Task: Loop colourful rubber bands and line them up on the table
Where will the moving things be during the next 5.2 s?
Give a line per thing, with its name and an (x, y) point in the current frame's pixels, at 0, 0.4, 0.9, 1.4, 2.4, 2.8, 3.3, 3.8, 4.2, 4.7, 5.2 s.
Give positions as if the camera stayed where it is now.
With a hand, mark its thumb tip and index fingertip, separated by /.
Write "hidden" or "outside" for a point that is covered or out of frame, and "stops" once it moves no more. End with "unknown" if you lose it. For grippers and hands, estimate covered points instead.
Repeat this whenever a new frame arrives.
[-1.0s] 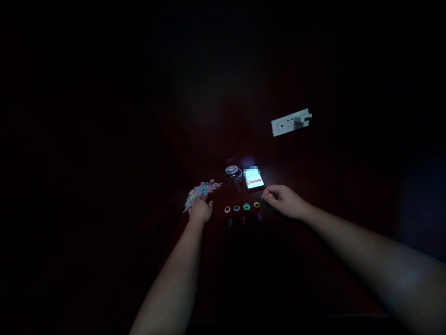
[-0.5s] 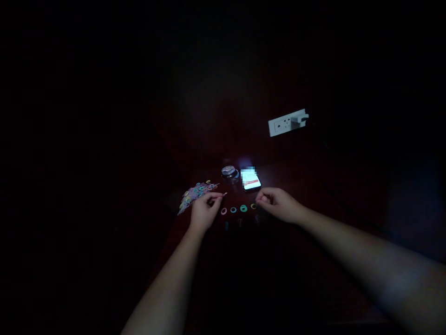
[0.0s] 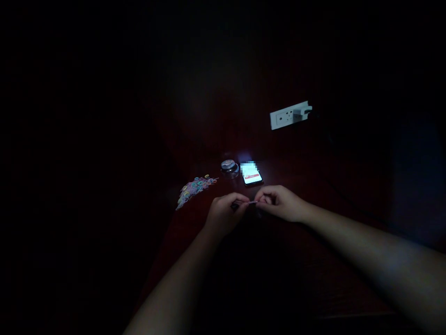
small purple rubber band: (252, 202) (253, 203) (251, 203) (250, 204) (257, 208) (256, 207) (256, 207) (257, 207) stops
left hand: (247, 205)/(249, 203) (250, 205)/(250, 202) (249, 206)/(249, 202) (248, 205)/(249, 202) (253, 210)/(253, 203) (251, 209)/(253, 202) (252, 211)/(254, 202) (251, 210)/(254, 203) (252, 210)/(254, 203) (253, 212)/(256, 205) (256, 215)/(259, 210)
right hand: (255, 206)/(257, 206) (257, 203)/(259, 204) (260, 206)/(261, 206) (270, 224)/(268, 228) (261, 208)/(262, 213) (260, 206)/(260, 209) (260, 207)/(263, 210) (261, 207)/(263, 209) (261, 209)/(262, 211) (264, 210)/(263, 211) (265, 209)/(265, 210)

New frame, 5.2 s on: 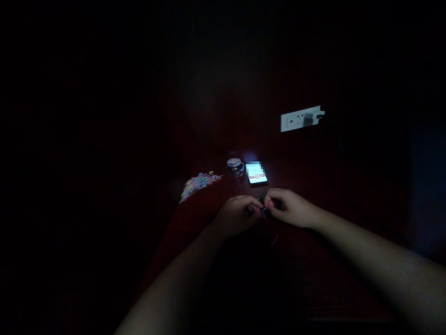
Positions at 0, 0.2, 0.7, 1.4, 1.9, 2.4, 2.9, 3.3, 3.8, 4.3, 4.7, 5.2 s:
small pink rubber band: (275, 240) (275, 240) (275, 240) (275, 240) (275, 240) (271, 231) (262, 211) stops
left hand: (260, 216)/(263, 210) (258, 216)/(262, 210) (258, 215)/(260, 211) (258, 216)/(262, 220) (264, 237)/(262, 236) (263, 231)/(263, 232) (256, 214)/(254, 215) (255, 214)/(254, 216) (256, 211)/(254, 214) stops
right hand: (270, 211)/(269, 211) (270, 210)/(269, 210) (269, 207)/(269, 210) (271, 209)/(270, 211) (268, 203)/(265, 207) (267, 201)/(263, 204) (267, 211)/(262, 211) (267, 212)/(265, 214) stops

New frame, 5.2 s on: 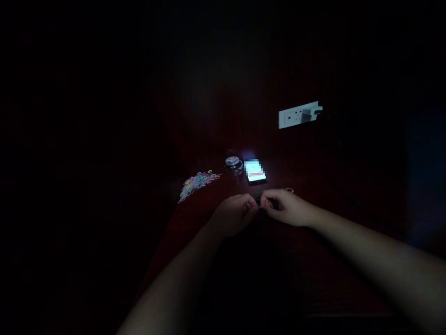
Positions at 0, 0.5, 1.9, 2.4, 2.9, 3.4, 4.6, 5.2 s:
left hand: (256, 209)/(255, 211) (256, 209)/(254, 211) (245, 210)/(245, 213) (219, 191)/(221, 189) (217, 194)/(209, 189) (217, 192)/(204, 189) (212, 190)/(200, 189) (201, 190)/(194, 184)
right hand: (265, 210)/(265, 211) (263, 210)/(265, 211) (264, 205)/(264, 207) stops

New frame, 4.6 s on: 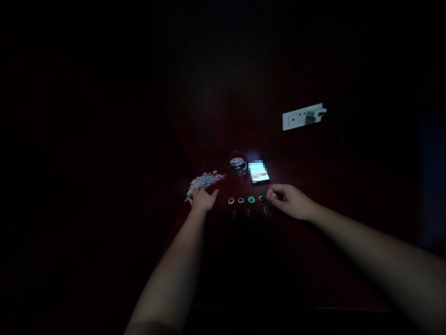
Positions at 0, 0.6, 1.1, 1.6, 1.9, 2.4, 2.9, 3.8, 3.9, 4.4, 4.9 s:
left hand: (217, 189)/(206, 188) (207, 189)/(201, 183) (194, 188)/(195, 183) (202, 189)/(204, 181) (200, 182)/(201, 179) (197, 181)/(197, 182) (197, 185)/(197, 185) (205, 187)/(206, 185) (205, 185)/(205, 185) (198, 186)/(198, 185) (261, 198)/(259, 196)
right hand: (268, 199)/(268, 202) (267, 201)/(269, 203) (267, 202)/(269, 204) (267, 201)/(269, 204) (268, 201)/(269, 205) (267, 202)/(268, 205) (267, 202)/(268, 205) (266, 202)/(268, 206) (266, 201)/(268, 205) (292, 171)/(287, 173) (265, 198)/(258, 193)

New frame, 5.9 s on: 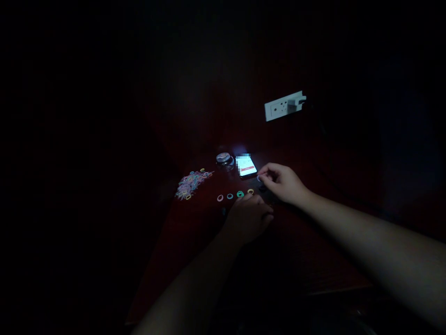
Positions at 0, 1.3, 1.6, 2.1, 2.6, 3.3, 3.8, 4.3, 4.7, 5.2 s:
pink hair tie: hidden hidden hidden (227, 175) (210, 175) stops
left hand: (272, 217)/(273, 213) (250, 197)/(251, 200) (246, 194)/(247, 196) (230, 186)/(232, 186) (245, 190)/(247, 190) (251, 194)/(252, 192) (250, 196)/(252, 187) (247, 191)/(251, 190) stops
right hand: (259, 177)/(259, 178) (258, 191)/(260, 190) (259, 191)/(257, 192) (227, 180)/(224, 175) (252, 197)/(250, 194) (254, 190)/(256, 196) (255, 191)/(259, 195) (255, 195)/(256, 193) (254, 197)/(256, 195) (255, 191)/(258, 194)

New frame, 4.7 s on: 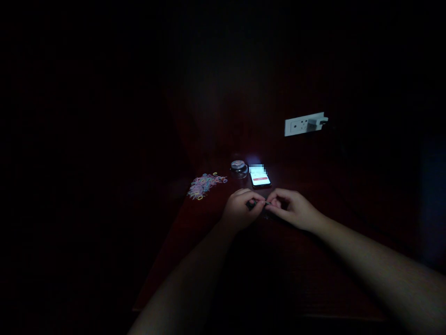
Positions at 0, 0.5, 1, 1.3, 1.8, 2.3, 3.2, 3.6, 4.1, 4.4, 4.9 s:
small yellow-green rubber band: (266, 204) (266, 202) (267, 203) (267, 205) (267, 204) (266, 202) (267, 202) (276, 197) (285, 206) (287, 211) (287, 213)
right hand: (267, 208)/(269, 206) (268, 202)/(271, 205) (270, 203)/(272, 205) (269, 204)/(272, 206) (269, 205)/(272, 207) (270, 202)/(273, 205) (270, 200)/(275, 204) (274, 195)/(279, 198) (290, 208)/(291, 209) stops

